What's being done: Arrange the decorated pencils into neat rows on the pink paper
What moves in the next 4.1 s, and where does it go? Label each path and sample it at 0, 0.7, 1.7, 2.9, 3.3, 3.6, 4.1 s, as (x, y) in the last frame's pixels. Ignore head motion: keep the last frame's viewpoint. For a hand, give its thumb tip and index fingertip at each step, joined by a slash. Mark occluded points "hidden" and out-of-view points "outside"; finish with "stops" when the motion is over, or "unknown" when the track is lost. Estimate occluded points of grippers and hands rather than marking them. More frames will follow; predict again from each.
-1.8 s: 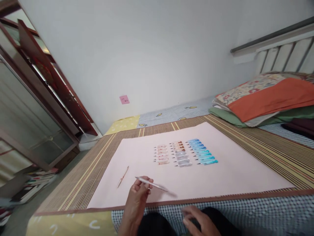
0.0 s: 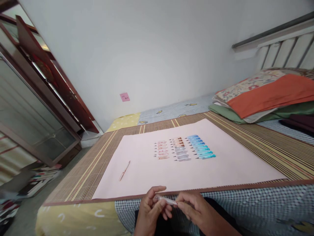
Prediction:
pale pink decorated pencil: (172, 202) (175, 203) (165, 159) (166, 163) (166, 163) (166, 162) (169, 163)
left hand: (166, 198)/(167, 196) (161, 194)/(166, 193) (157, 152)/(159, 155) (157, 156)/(160, 161) (158, 157)/(160, 163) (157, 157)/(158, 163) (151, 158)/(153, 164)
right hand: (176, 201)/(179, 215) (175, 203)/(175, 211) (163, 159)/(163, 163) (167, 163)/(167, 164) (166, 162)/(168, 164) (167, 163)/(169, 164) (171, 162)/(172, 164)

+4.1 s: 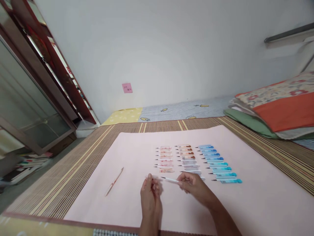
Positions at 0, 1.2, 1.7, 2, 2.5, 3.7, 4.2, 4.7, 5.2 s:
pale pink decorated pencil: (174, 181) (179, 169) (179, 169) (178, 170) (177, 170) (177, 170) (173, 174) (168, 182) (179, 167)
clear pink pencil cap: (155, 178) (163, 175) (164, 175) (165, 175) (165, 174) (165, 175) stops
left hand: (151, 172)/(152, 179) (157, 177)/(161, 176) (159, 177)/(157, 174) (160, 176)/(159, 175) (160, 177)/(160, 175) (157, 177)/(159, 177) (170, 178)/(169, 178) (167, 177)/(167, 183) (152, 169)/(156, 167)
right hand: (177, 182)/(178, 184) (183, 169)/(182, 172) (182, 169)/(182, 172) (181, 170)/(181, 172) (181, 170)/(181, 173) (180, 171)/(180, 173) (175, 175)/(175, 179) (170, 183)/(171, 185) (181, 168)/(181, 170)

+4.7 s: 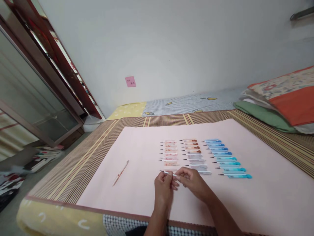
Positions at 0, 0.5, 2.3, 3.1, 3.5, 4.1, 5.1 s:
pale pink decorated pencil: (173, 174) (184, 160) stops
left hand: (172, 170)/(172, 175) (157, 162)/(161, 160) unknown
right hand: (175, 175)/(176, 177) (186, 162)/(186, 163) stops

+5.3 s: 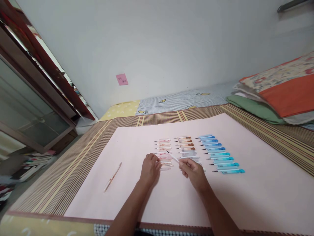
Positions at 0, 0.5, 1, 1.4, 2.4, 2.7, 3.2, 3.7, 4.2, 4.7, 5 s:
left hand: (158, 163)/(161, 163) (158, 163)/(159, 162) (148, 161)/(150, 161) (149, 163)/(151, 161) (151, 165)/(151, 163) (152, 165)/(152, 163) (161, 165)/(164, 166) (162, 164)/(164, 166) (158, 167)/(160, 167) stops

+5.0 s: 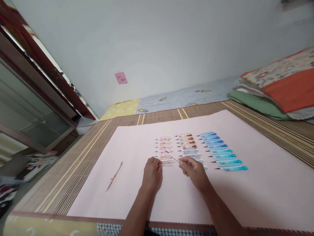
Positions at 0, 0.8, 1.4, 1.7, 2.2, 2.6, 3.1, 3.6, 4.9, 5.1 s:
pale pink decorated pencil: (176, 159) (173, 160) (156, 170) (165, 171) (165, 170) (166, 167) (165, 167) stops
left hand: (158, 166)/(162, 167) (156, 162)/(155, 162) (155, 164)/(154, 172) (162, 166)/(161, 174) (155, 170)/(155, 171) (175, 184)/(173, 172) (178, 188)/(175, 171) (178, 187)/(175, 171) (159, 177)/(160, 174) (159, 176)/(161, 172)
right hand: (178, 160)/(179, 162) (177, 163)/(177, 165) (177, 163)/(176, 164) (170, 172)/(170, 173) (174, 169)/(173, 171) (176, 166)/(175, 169) (177, 167)/(175, 170) (176, 166)/(175, 168) (175, 170)/(173, 173) (174, 169)/(172, 172)

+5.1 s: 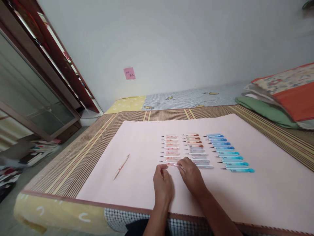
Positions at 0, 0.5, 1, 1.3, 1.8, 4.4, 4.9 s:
peach decorated pencil: (122, 167) (122, 167) (122, 167) (122, 167) (122, 167) (119, 170) (128, 179)
left hand: (166, 170)/(167, 167) (166, 170)/(168, 166) (167, 170)/(168, 167) (168, 170)/(167, 165) (168, 170)/(167, 165) (113, 170)/(114, 168) (134, 177)/(131, 184)

